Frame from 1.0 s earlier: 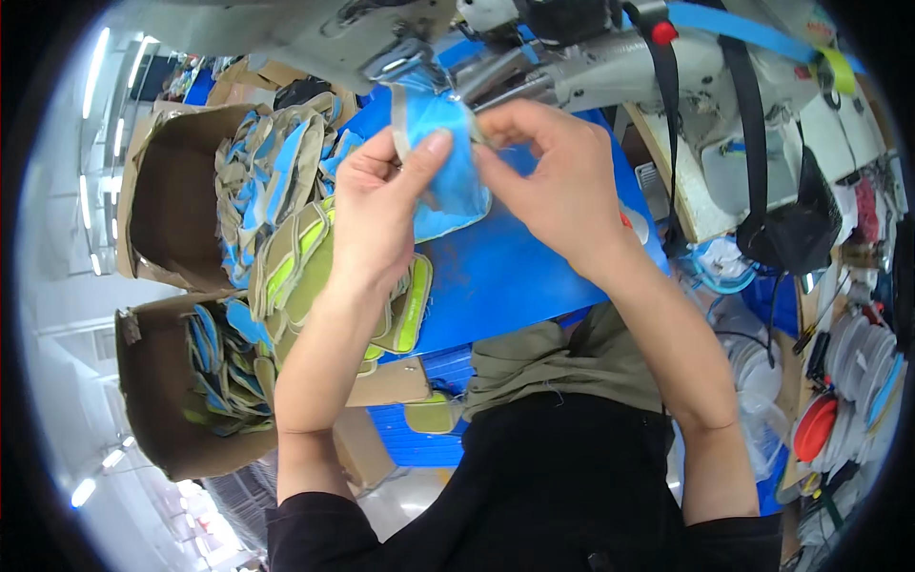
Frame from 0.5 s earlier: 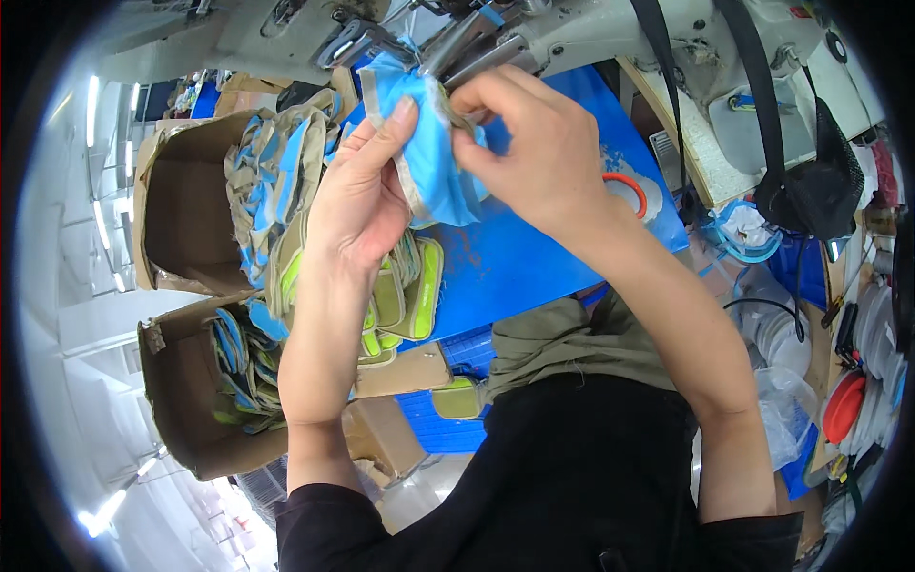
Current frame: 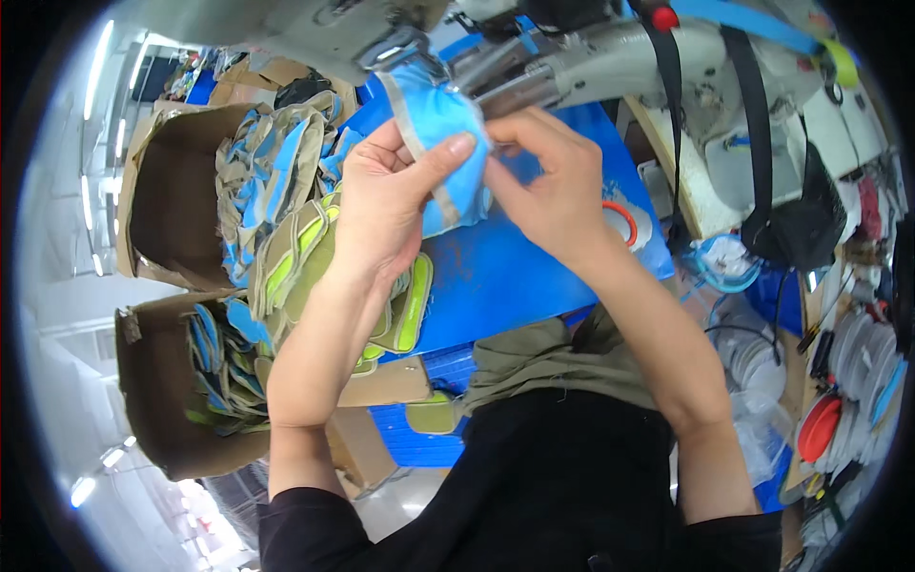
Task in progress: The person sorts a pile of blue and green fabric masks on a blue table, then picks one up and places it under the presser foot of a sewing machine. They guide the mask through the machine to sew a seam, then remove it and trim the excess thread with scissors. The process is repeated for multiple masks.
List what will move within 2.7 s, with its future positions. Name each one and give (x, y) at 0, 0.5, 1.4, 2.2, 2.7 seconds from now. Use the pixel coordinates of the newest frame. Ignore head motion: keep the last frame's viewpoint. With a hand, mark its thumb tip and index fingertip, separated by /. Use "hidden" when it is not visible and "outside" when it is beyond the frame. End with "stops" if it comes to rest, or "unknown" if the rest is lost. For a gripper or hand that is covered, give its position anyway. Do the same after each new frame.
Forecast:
blue fabric mask with grey trim: (445, 143) (455, 145) (449, 158) (457, 136) (468, 165)
left hand: (467, 145)/(457, 118) (470, 119)/(463, 97) (435, 118)/(436, 103) (480, 131)/(452, 95) (477, 112)/(449, 79)

